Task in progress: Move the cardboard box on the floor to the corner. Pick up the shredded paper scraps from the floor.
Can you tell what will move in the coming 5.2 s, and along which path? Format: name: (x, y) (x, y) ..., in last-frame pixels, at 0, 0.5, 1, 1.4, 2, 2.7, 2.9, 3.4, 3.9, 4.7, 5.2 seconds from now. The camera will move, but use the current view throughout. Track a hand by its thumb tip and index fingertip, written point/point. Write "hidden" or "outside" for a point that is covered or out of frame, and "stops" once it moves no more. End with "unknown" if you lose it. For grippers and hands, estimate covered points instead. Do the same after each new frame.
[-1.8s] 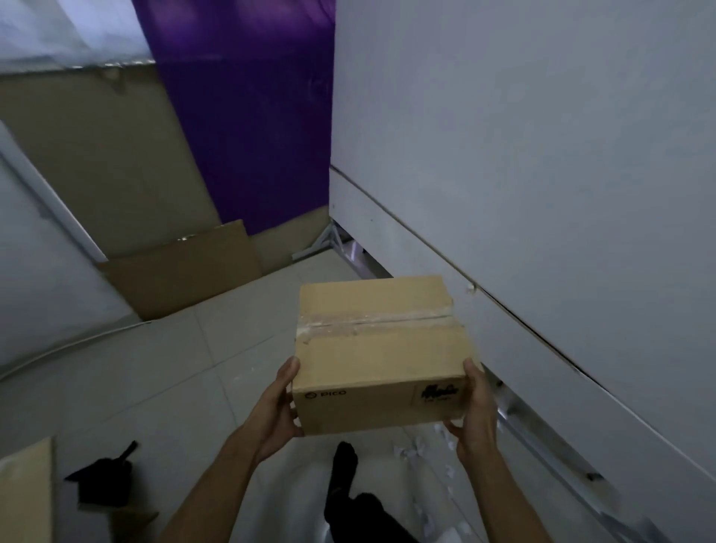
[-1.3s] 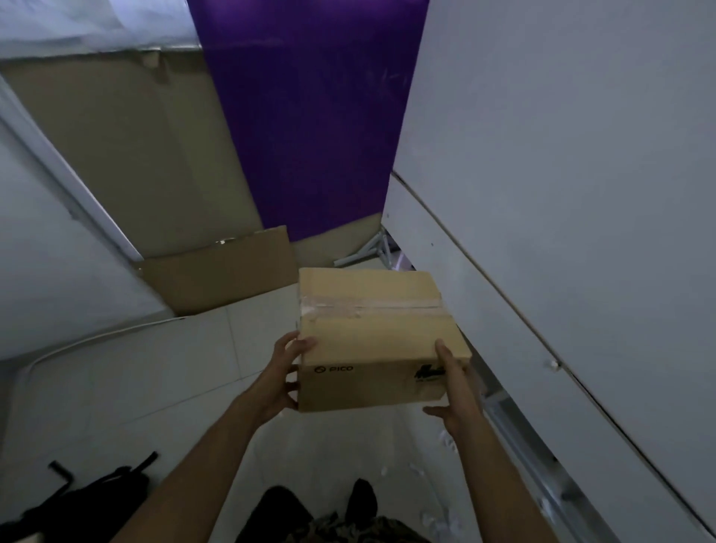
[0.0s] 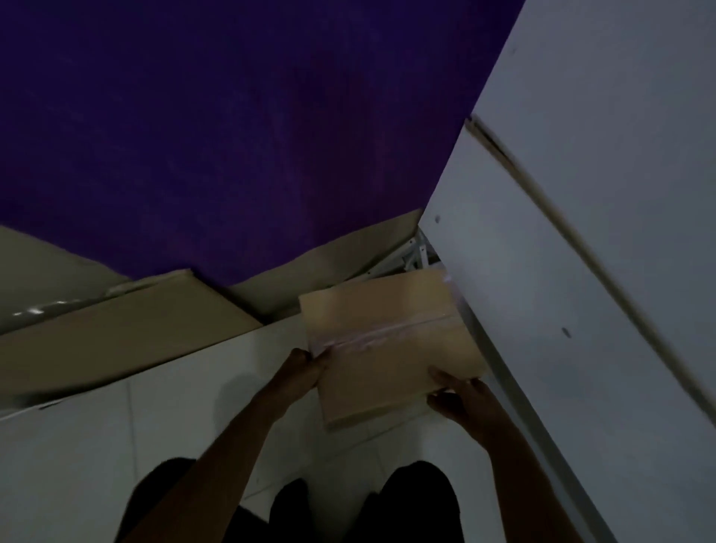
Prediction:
taped cardboard box: (389, 345) (381, 326) (384, 315) (379, 313) (381, 309) (377, 307) (377, 307) (377, 307) (377, 307) hidden hidden
left hand: (334, 349)/(327, 370) (340, 340)/(344, 340) (339, 330)/(339, 329) (337, 331)/(336, 331) (335, 323)/(334, 320) (355, 339)/(352, 351) (334, 347)/(336, 365) unknown
right hand: (432, 377)/(441, 368) (410, 346)/(420, 334) (414, 335)/(420, 326) (411, 329)/(417, 321) (409, 326)/(411, 324) (413, 370)/(411, 374) (444, 422)/(443, 425) unknown

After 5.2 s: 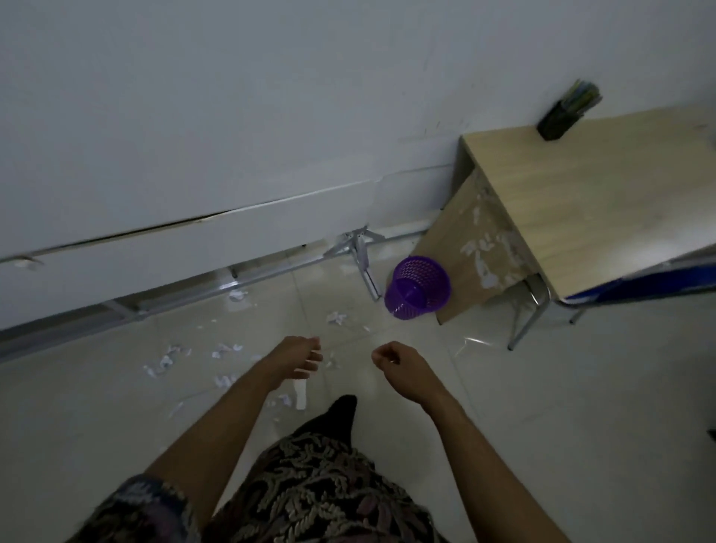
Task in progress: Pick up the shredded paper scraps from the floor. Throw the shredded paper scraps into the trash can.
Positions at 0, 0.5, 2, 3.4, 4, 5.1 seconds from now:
crumpled white paper scrap: (341, 320) (341, 320) (341, 320) (341, 320) (359, 322) hidden
left hand: (320, 338)/(321, 352) (356, 298)/(359, 305) (359, 335)/(357, 335) (333, 312)/(332, 316) (343, 314)/(344, 316) (414, 273)/(419, 277)
right hand: (374, 356)/(374, 358) (424, 317)/(424, 319) (373, 329)/(374, 329) (359, 312)/(351, 311) (358, 322)/(361, 323) (423, 297)/(425, 285)

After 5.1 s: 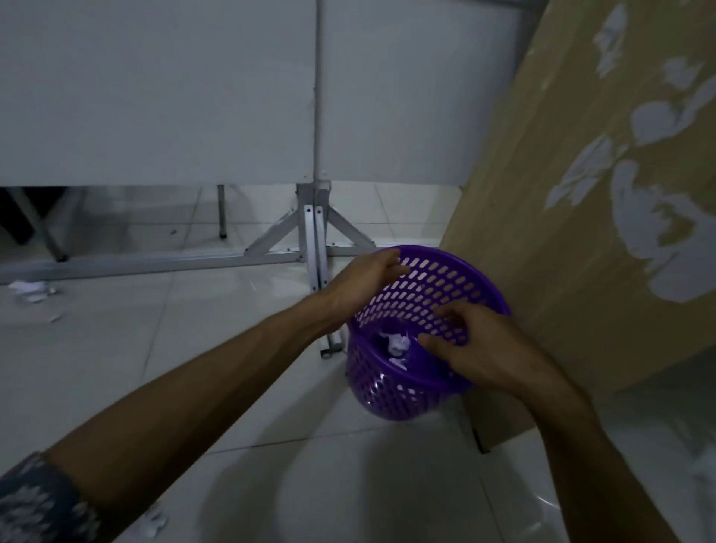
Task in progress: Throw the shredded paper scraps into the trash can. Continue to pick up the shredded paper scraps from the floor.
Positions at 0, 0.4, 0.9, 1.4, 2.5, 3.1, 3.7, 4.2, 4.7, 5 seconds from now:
left hand: (393, 251)/(410, 269) (211, 344)/(229, 346) (88, 518)/(97, 504) (121, 505)/(120, 493) outside outside outside outside outside outside
right hand: (419, 335)/(431, 306) (253, 387)/(251, 364) (139, 529)/(146, 511) (173, 485)/(168, 490) (70, 496)/(73, 503) (25, 532)/(36, 540) outside outside outside outside

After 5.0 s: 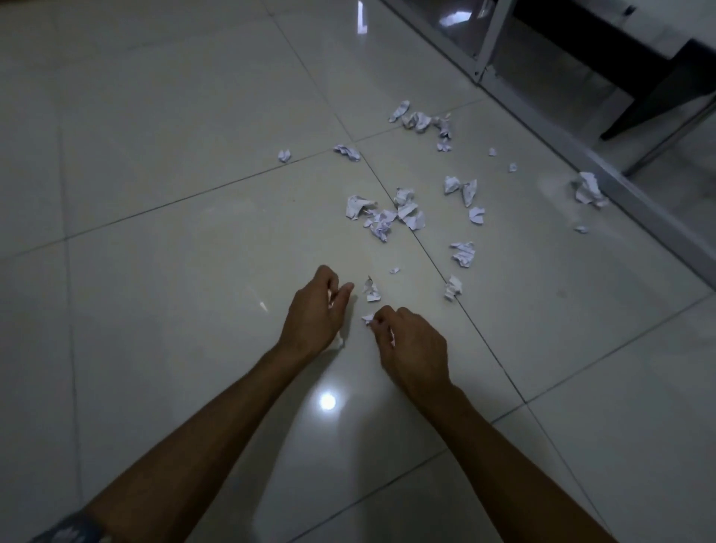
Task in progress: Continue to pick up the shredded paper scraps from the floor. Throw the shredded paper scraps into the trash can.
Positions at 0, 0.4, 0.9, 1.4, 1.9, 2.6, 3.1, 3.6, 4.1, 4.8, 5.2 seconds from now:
long white paper strip: (336, 340) (349, 358) (365, 379) outside hidden hidden hidden hidden hidden hidden hidden
round crumpled paper scrap: (463, 254) (463, 254) (463, 254) (463, 254) (463, 254) (463, 254) (463, 254) (463, 254) (463, 254) (441, 263) (419, 232)
left hand: (348, 283)/(334, 294) (379, 294)/(362, 301) (376, 328)/(377, 337) outside unknown
right hand: (376, 319)/(378, 322) (454, 302)/(453, 298) (451, 320)/(454, 332) outside unknown

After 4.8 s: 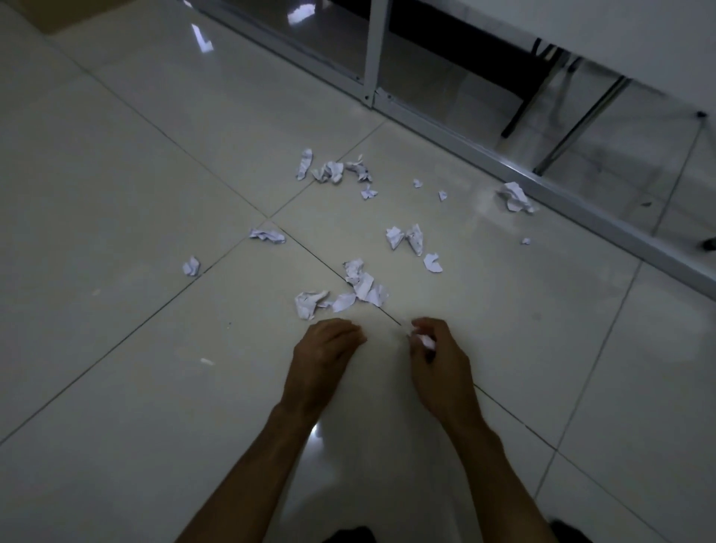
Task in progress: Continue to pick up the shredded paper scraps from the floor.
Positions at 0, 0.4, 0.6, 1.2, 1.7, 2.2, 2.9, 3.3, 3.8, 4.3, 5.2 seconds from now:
round crumpled paper scrap: (425, 340) (384, 307) (387, 324) (409, 330) hidden hidden hidden hidden hidden hidden hidden
folded white paper scraps: (365, 283) (365, 283) (365, 283) (365, 283) (366, 278) (398, 307) (446, 374) (418, 386) (388, 380) (358, 374) outside
crumpled white paper wad: (311, 303) (311, 303) (311, 303) (313, 294) (313, 322) (364, 290) hidden hidden hidden hidden outside
flat white paper scrap: (343, 302) (343, 302) (343, 302) (343, 302) (343, 302) (343, 302) (343, 302) (374, 310) hidden hidden hidden
left hand: (351, 345)/(356, 337) (328, 358)/(333, 347) (307, 333)/(292, 310) (302, 293)/(309, 278) (295, 310)/(308, 326) (388, 282)/(376, 277) (373, 306)/(353, 299) (381, 310)/(366, 309) (279, 339)/(296, 342) (334, 338)/(318, 335) outside
right hand: (418, 338)/(412, 330) (366, 306)/(379, 295) (377, 323)/(388, 325) (411, 332)/(397, 320) (367, 272)/(370, 270) (397, 301)/(401, 308) (432, 356)/(436, 365) (399, 375)/(401, 371) (356, 354)/(346, 352) (335, 370)/(344, 372) outside

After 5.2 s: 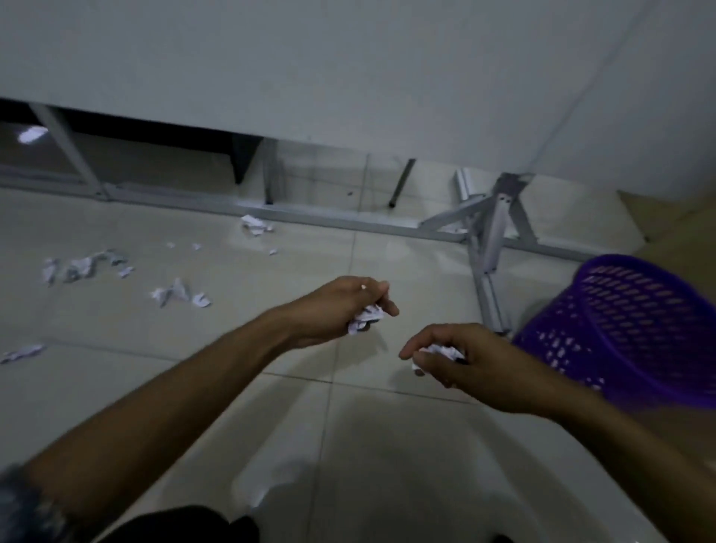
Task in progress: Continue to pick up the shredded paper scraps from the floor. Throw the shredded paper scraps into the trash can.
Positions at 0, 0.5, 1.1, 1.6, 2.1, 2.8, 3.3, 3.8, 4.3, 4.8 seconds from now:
folded white paper scraps: (439, 356) outside hidden hidden hidden hidden hidden hidden hidden hidden
crumpled white paper wad: (365, 319) (646, 288) hidden hidden hidden hidden hidden hidden hidden hidden
small white paper scrap: (200, 300) (200, 300) (200, 300) (200, 300) (200, 300) (205, 301) (206, 311) (235, 287) (263, 265) (288, 244)
left hand: (389, 282)/(392, 312) (665, 254)/(668, 281) (687, 273)/(675, 290) (448, 212)/(441, 228) (207, 313)/(211, 309) (188, 288)/(189, 283) (164, 269)/(165, 290) (175, 245)/(189, 248) (140, 269)/(158, 280) (216, 216)/(230, 233)
right hand: (415, 350)/(402, 354) (690, 306)/(687, 311) (692, 336)/(692, 333) (487, 250)/(475, 245) (294, 308)/(294, 303) (197, 297)/(199, 292) (201, 305)/(204, 310) (204, 303)/(208, 288) (165, 320)/(169, 323) (275, 234)/(276, 239)

